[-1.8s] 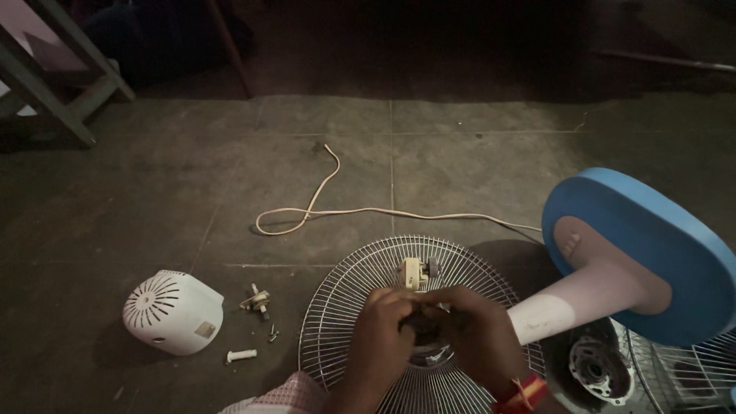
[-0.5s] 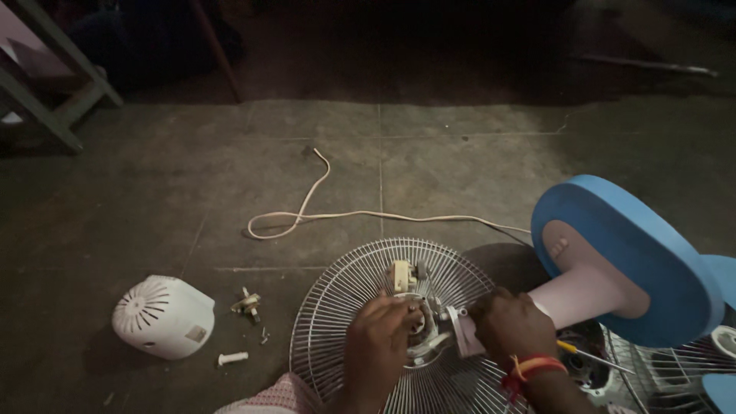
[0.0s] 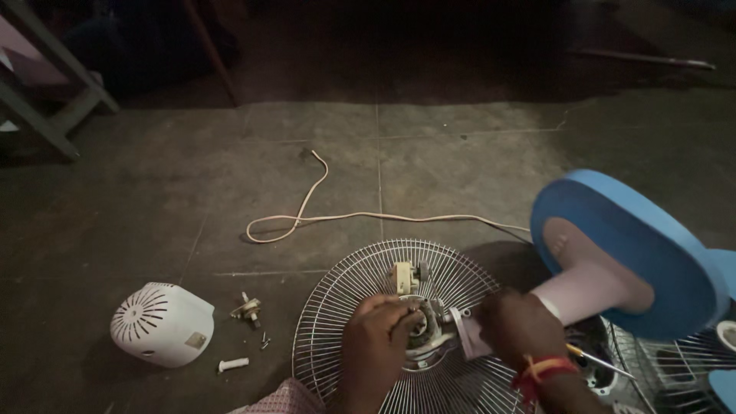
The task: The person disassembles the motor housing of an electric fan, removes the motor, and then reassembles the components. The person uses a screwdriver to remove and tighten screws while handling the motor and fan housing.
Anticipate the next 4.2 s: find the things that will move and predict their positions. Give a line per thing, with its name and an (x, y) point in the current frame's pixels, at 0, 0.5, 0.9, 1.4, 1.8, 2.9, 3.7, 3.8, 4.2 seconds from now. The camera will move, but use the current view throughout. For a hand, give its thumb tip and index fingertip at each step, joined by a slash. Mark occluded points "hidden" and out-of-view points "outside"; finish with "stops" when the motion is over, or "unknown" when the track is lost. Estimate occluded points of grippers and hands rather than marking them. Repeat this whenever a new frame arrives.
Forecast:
green and yellow screwdriver: (573, 350) (514, 291) (522, 337) hidden hidden hidden (532, 388) (535, 393) (515, 391)
left hand: (413, 317)/(413, 304) (416, 326)/(413, 308) (299, 305)/(387, 294) (371, 385)/(342, 321) (383, 395)/(352, 332) (427, 403)/(398, 389) (469, 376)/(464, 361) (467, 345)/(467, 342) (452, 312)/(460, 319)
right hand: (484, 330)/(487, 326) (474, 277)/(482, 281) (530, 255)/(524, 260) (455, 375)/(454, 354) (451, 399)/(453, 362) (504, 354)/(507, 361) (504, 349)/(499, 349) (505, 336)/(499, 347) (501, 324)/(480, 331)

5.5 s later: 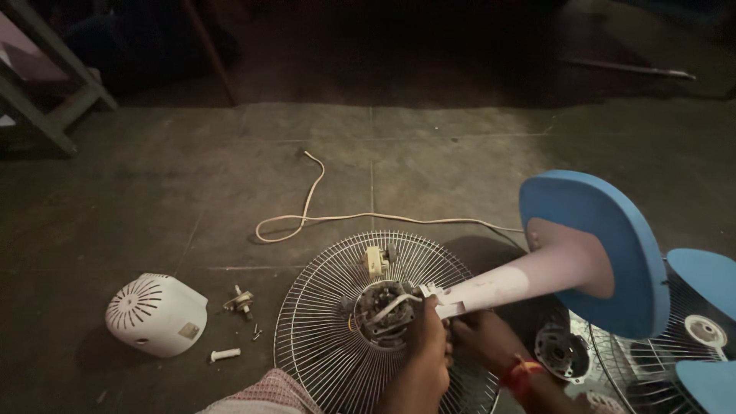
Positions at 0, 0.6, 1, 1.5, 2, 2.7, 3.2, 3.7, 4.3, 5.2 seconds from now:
green and yellow screwdriver: hidden (463, 350) hidden hidden hidden (544, 281) (555, 300) (581, 280) (571, 325) (493, 288)
fan stand with blue base: (569, 262) (564, 258) (570, 261) (592, 279) (568, 273) (571, 278) (596, 290) (572, 233) (592, 257) (594, 252)
left hand: (431, 297)/(441, 323) (433, 295)/(446, 321) (434, 295)/(448, 320) (443, 308)/(456, 330) (390, 340)/(404, 360) (434, 321)/(440, 321) (433, 308)/(444, 317) (436, 319)/(444, 324) (384, 328)/(386, 349) (377, 386)/(329, 313)
right hand: (453, 324)/(448, 321) (455, 354)/(462, 361) (507, 346)/(502, 355) (530, 358)/(523, 367) (504, 324)/(510, 318) (469, 315)/(456, 277) (482, 311)/(477, 295) (506, 281)/(489, 258) (500, 298)/(492, 260) (525, 278)/(529, 266)

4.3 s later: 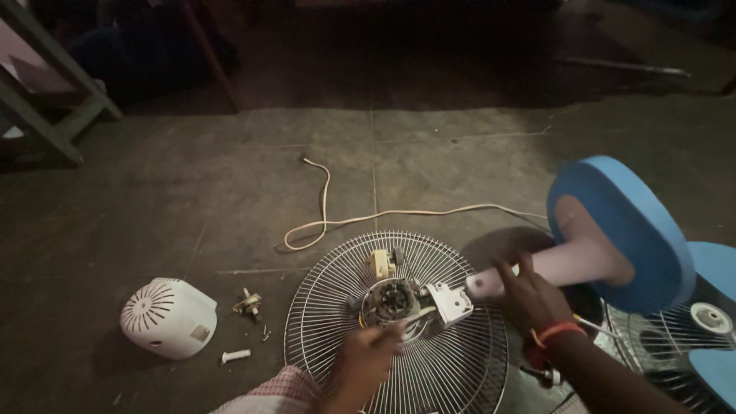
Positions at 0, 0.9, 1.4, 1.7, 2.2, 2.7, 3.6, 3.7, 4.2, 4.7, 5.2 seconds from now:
green and yellow screwdriver: (575, 320) (499, 285) (416, 332) (414, 325) stops
fan stand with blue base: (592, 253) (594, 248) (574, 246) stops
left hand: (391, 327)/(393, 348) (387, 385)/(337, 314) (379, 368)/(327, 318) (379, 366)/(343, 313) (318, 335)/(269, 304) (98, 382)/(178, 336) (183, 320)/(207, 333) (235, 320)/(242, 329) (359, 333)/(322, 309) (395, 368)/(338, 319) (393, 372)/(336, 320)
right hand: (504, 295)/(495, 258) (529, 274)/(533, 262) (447, 348)/(443, 338) (434, 346)/(425, 327) (430, 362)/(427, 310) (415, 289)/(392, 284) (466, 303)/(432, 304) (485, 306)/(453, 298) (533, 310)/(500, 304) (549, 312)/(522, 307) (521, 316)/(507, 317)

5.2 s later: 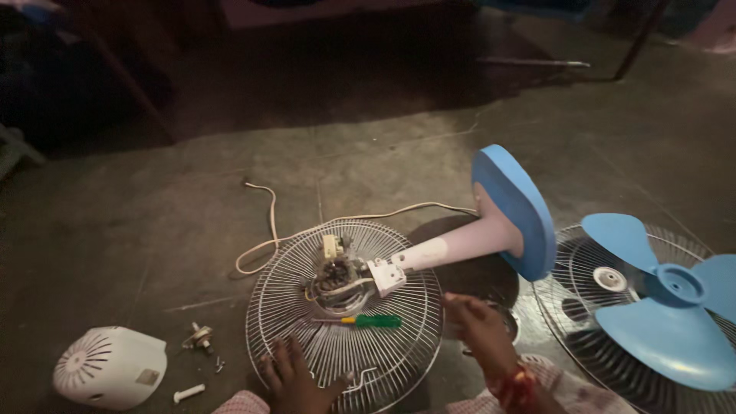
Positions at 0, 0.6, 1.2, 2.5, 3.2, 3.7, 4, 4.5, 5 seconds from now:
green and yellow screwdriver: (362, 321) (362, 321) (367, 359) (305, 364) (307, 385) (308, 403) outside hidden hidden
round metal motor end cap: (497, 322) (497, 322) (497, 322) (493, 311) (368, 329) (351, 339) (365, 295) (335, 289) (330, 287)
left hand: (349, 378)/(289, 337) (350, 403)/(287, 351) (348, 364)/(325, 369) (325, 342)/(318, 330) (335, 343)/(345, 327) (321, 336)/(333, 329) (286, 323)/(297, 325) (290, 322)/(304, 322) (299, 326)/(313, 338)
right hand: (452, 302)/(443, 306) (403, 362)/(412, 313) (400, 362)/(394, 353) (469, 302)/(475, 300) (389, 300)/(367, 316) (364, 327)/(343, 320) (348, 328)/(370, 268) (321, 311)/(337, 258) (317, 313)/(334, 260)

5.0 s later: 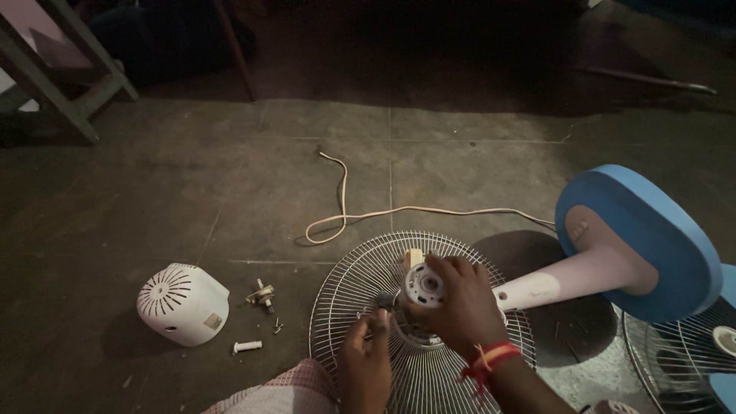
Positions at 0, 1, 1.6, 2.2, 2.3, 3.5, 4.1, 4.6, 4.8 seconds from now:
round metal motor end cap: (428, 286) (433, 294) (437, 293) (430, 301) stops
left hand: (381, 317)/(391, 331) (409, 315)/(403, 289) (418, 319)/(400, 290) (428, 339)/(393, 312) (427, 340)/(392, 313) (419, 328)/(400, 299) (413, 340)/(392, 303) (402, 325)/(391, 316) (400, 330)/(392, 321)
right hand: (408, 309)/(432, 256) (449, 326)/(436, 260) (459, 331)/(464, 319) (457, 356)/(447, 343) (453, 354)/(448, 341) (448, 330)/(430, 281) (425, 334)/(442, 278) (420, 330)/(455, 290) (440, 333)/(434, 262)

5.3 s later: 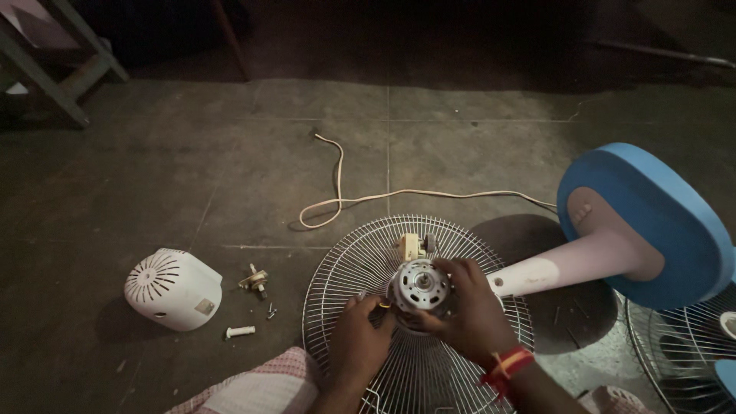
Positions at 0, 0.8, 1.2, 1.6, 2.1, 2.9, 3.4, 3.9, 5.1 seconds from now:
left hand: (395, 313)/(379, 300) (389, 312)/(376, 306) (390, 316)/(388, 307) (387, 301)/(386, 303) (394, 316)/(395, 311) stops
right hand: (414, 321)/(435, 261) (405, 319)/(425, 260) (405, 316)/(428, 260) (409, 322)/(426, 260) (415, 322)/(431, 259) (426, 312)/(426, 261) (410, 324)/(434, 268) (426, 326)/(408, 265) (421, 305)/(419, 249)

